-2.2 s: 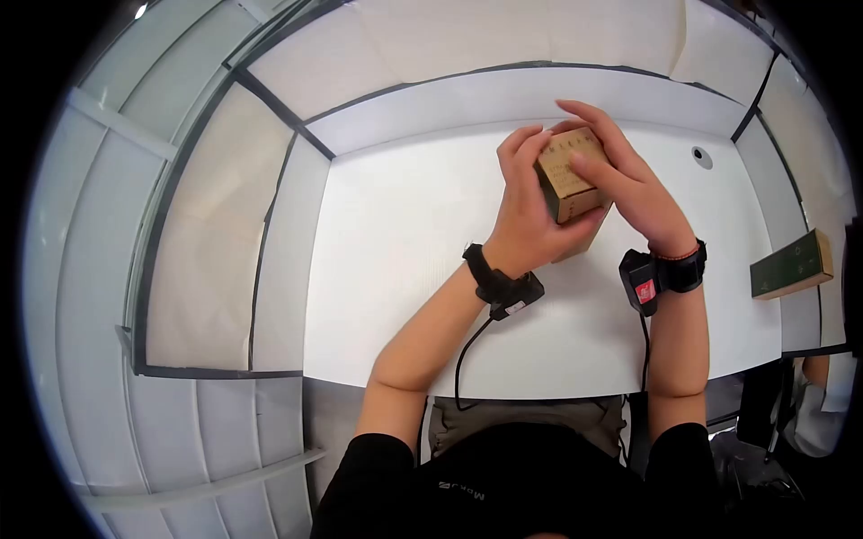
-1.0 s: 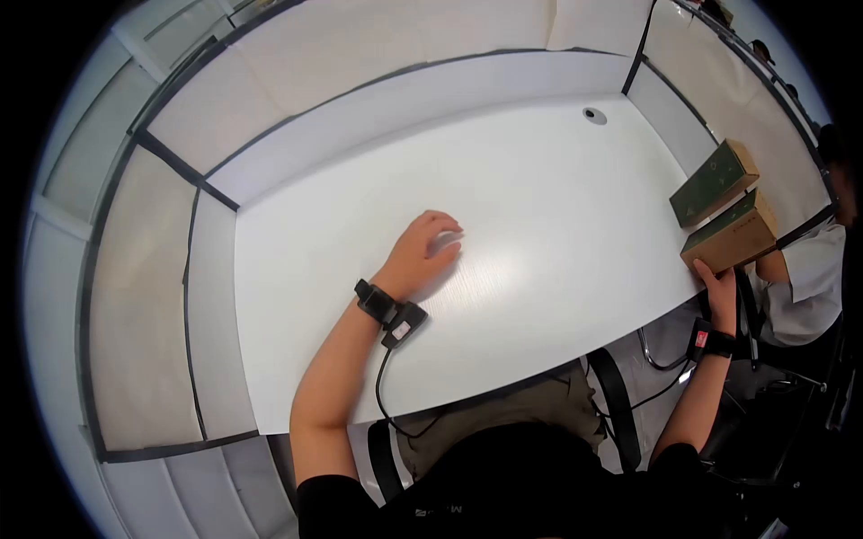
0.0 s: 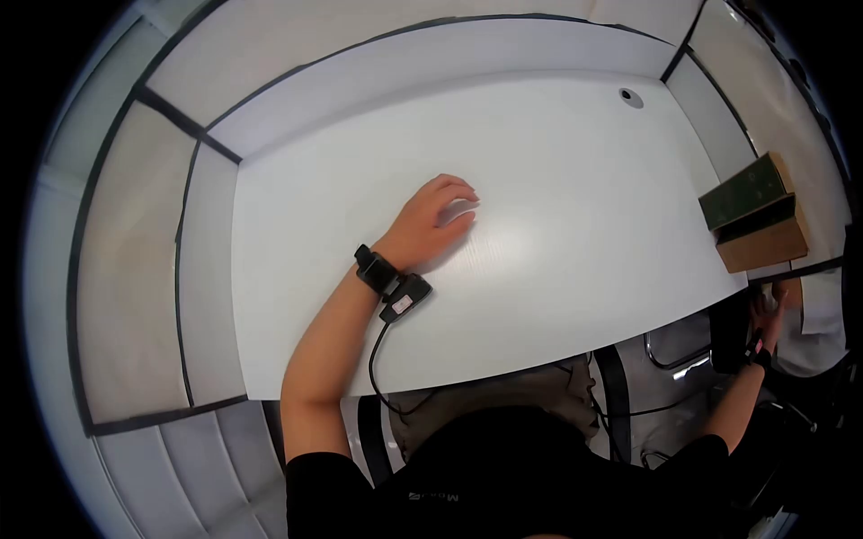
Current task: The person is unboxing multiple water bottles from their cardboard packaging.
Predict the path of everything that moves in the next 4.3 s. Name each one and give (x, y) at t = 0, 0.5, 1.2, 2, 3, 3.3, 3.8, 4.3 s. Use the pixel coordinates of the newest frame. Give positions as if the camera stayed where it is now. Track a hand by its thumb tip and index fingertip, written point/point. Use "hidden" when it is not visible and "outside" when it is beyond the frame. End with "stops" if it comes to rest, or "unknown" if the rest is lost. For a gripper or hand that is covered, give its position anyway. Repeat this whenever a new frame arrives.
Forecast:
brown and green carton with open flaps: hidden hidden hidden (459, 178) (413, 194) (417, 185) stops
pale green water bottle with gray lid: hidden hidden (786, 378) (507, 179) (453, 154) (479, 115) (491, 108) (527, 76)
left hand: (467, 219)/(472, 203) (467, 218)/(472, 203) (465, 217)/(471, 203) (475, 239)/(470, 199) (378, 148)/(418, 141) (364, 142)/(429, 135) (349, 138)/(430, 130) (358, 137)/(433, 137)
right hand: (786, 292)/(774, 289) (762, 282)/(770, 267) (766, 423)/(768, 404) (592, 204)/(576, 170) (508, 169)/(485, 204) (543, 135)/(477, 156) (559, 127)/(497, 156) (494, 138)/(500, 124)

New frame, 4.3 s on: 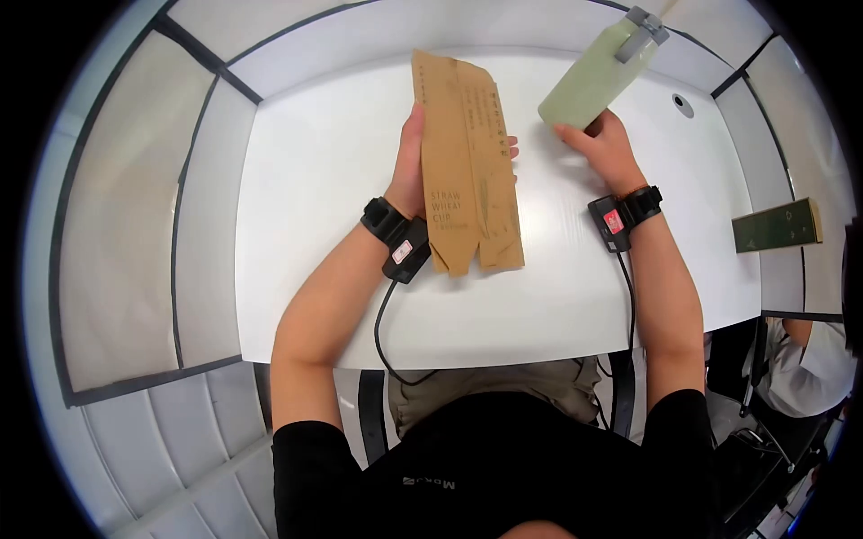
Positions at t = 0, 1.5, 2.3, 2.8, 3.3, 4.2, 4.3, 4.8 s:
brown and green carton with open flaps: (467, 162) (474, 136) (505, 127) (493, 115) (498, 104) (497, 101) (498, 103) (502, 115)
left hand: (412, 97)/(492, 111) (457, 115)/(445, 103) (513, 225)/(508, 110) (496, 169)/(490, 99) (489, 142)/(499, 103) (486, 174)/(507, 106) (488, 175)/(508, 108) (473, 154)/(499, 105)
right hand: (557, 125)/(562, 112) (524, 145)/(510, 149) (528, 151)/(524, 100) (504, 186)/(515, 99) (531, 154)/(521, 90) (533, 153)/(518, 88) (526, 156)/(516, 91) (533, 156)/(526, 88)

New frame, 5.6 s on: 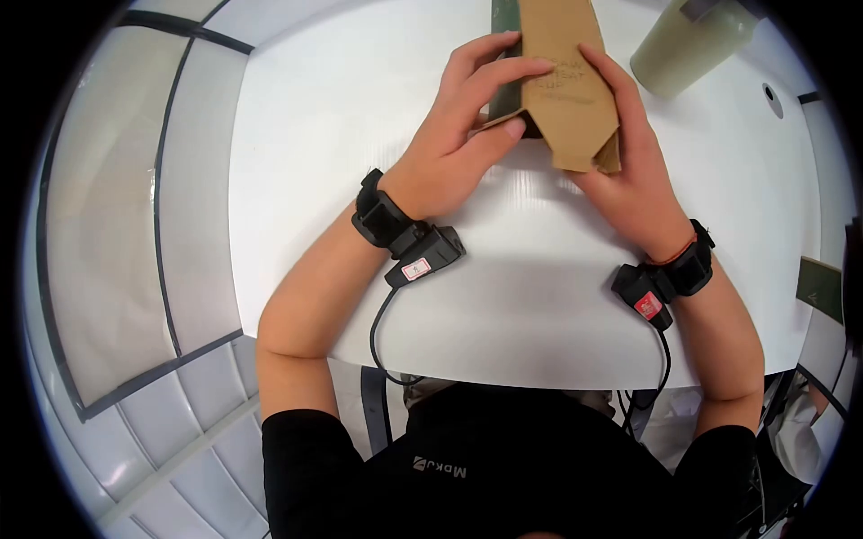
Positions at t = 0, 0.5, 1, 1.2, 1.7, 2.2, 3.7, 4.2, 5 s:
brown and green carton with open flaps: (556, 75) (540, 66) (534, 64) (538, 63) (537, 61) (530, 62) (548, 54) (541, 33) (539, 26)
left hand: (508, 135)/(552, 70) (497, 140)/(530, 42) (514, 137)/(533, 45) (524, 151)/(550, 52) (519, 126)/(552, 64) (505, 120)/(537, 53) (524, 125)/(568, 84) (518, 126)/(562, 82) (524, 124)/(561, 87)
right hand: (570, 153)/(581, 47) (571, 148)/(582, 33) (561, 140)/(560, 45) (564, 141)/(564, 43) (548, 152)/(565, 47) (544, 157)/(556, 50) (568, 129)/(571, 42) (571, 130)/(571, 43) (558, 127)/(569, 41)

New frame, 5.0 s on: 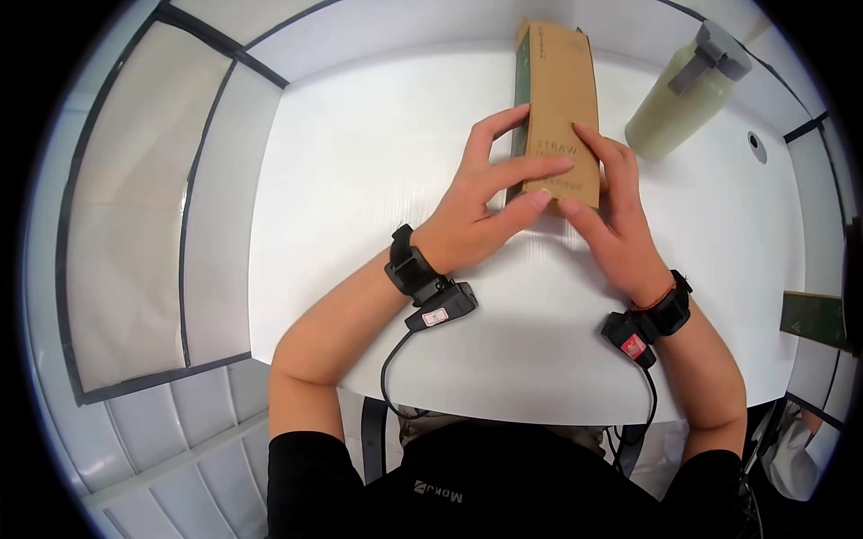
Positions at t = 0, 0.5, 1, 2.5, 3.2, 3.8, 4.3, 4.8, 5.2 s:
brown and green carton with open flaps: (556, 113) (550, 108) (557, 121) (573, 102) (520, 108) (502, 114) (555, 108) (546, 118) (528, 80)
pale green water bottle with gray lid: (686, 92) (686, 92) (686, 92) (695, 94) (673, 97) (671, 100) (692, 111) (698, 114) (770, 116)
left hand: (538, 197)/(568, 167) (535, 191)/(509, 102) (543, 192)/(540, 117) (554, 222)/(514, 125) (531, 187)/(507, 127) (498, 160)/(516, 135) (509, 170)/(456, 96) (481, 162)/(441, 92) (500, 161)/(435, 93)
right hand: (563, 199)/(577, 126) (575, 188)/(590, 117) (590, 181)/(584, 124) (658, 125)/(700, 111) (632, 135)/(653, 111) (627, 142)/(648, 116) (631, 146)/(649, 117) (641, 139)/(656, 118) (749, 126)/(747, 97)

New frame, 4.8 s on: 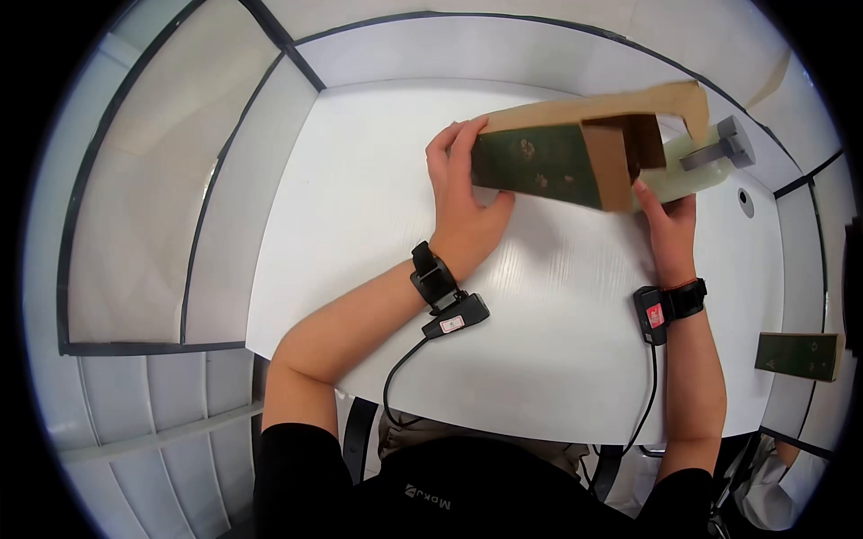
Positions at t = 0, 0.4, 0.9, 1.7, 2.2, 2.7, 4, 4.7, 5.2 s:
brown and green carton with open flaps: (566, 156) (558, 122) (585, 145) (612, 165) (615, 169) (619, 169) (623, 210) (621, 211) (627, 218)
pale green water bottle with gray lid: (692, 164) (755, 165) (767, 132) (755, 115) (751, 101) (750, 115) (715, 98) (711, 107) (733, 122)
left hand: (505, 187)/(484, 120) (522, 188)/(479, 120) (537, 201)/(507, 125) (549, 222)/(534, 151) (557, 243)/(545, 165) (561, 244)/(552, 167) (573, 297)/(582, 198) (571, 297)/(577, 195) (563, 310)/(583, 204)
right hand: (640, 183)/(654, 166) (734, 175)/(736, 151) (785, 133)/(770, 108) (741, 128)/(738, 104) (733, 121)/(720, 94) (795, 126)/(742, 89) (728, 120)/(690, 99) (699, 138)/(711, 83) (721, 167)/(736, 83)

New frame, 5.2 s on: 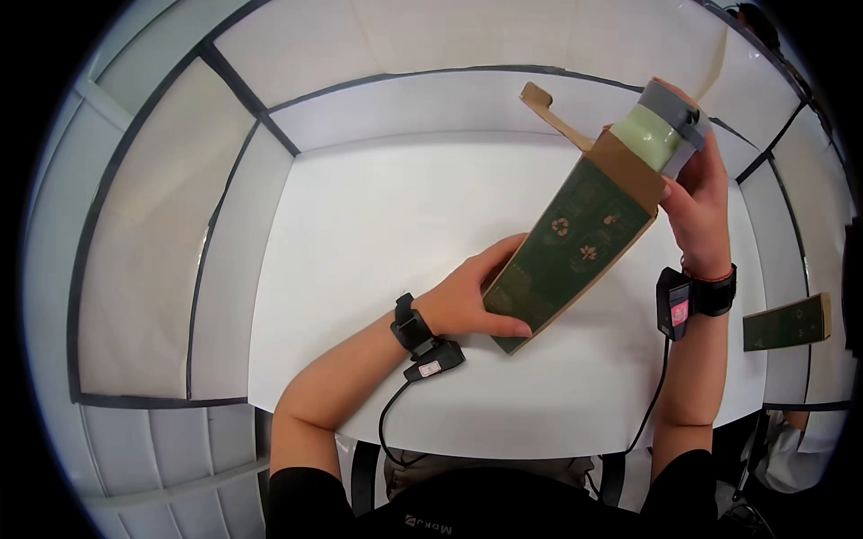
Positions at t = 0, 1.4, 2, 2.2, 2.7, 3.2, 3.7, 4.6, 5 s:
brown and green carton with open flaps: (576, 243) (564, 243) (562, 234) (567, 239) (570, 239) (585, 271) (586, 276) (574, 270) (573, 269)
pale green water bottle with gray lid: (658, 129) (624, 140) (618, 127) (623, 134) (627, 143) (666, 191) (671, 202) (680, 281) (652, 268)
left hand: (527, 336)/(536, 237) (533, 316)/(529, 229) (531, 318)/(531, 234) (531, 318)/(529, 233) (531, 320)/(526, 233) (533, 335)/(544, 253) (536, 336)/(546, 258) (529, 333)/(543, 246) (535, 330)/(535, 240)
right hand: (648, 177)/(659, 90) (626, 166)/(614, 109) (628, 147)/(607, 109) (622, 164)/(609, 106) (628, 184)/(605, 122) (659, 241)/(632, 176) (665, 253)/(632, 195) (703, 334)/(683, 242) (685, 313)/(631, 237)

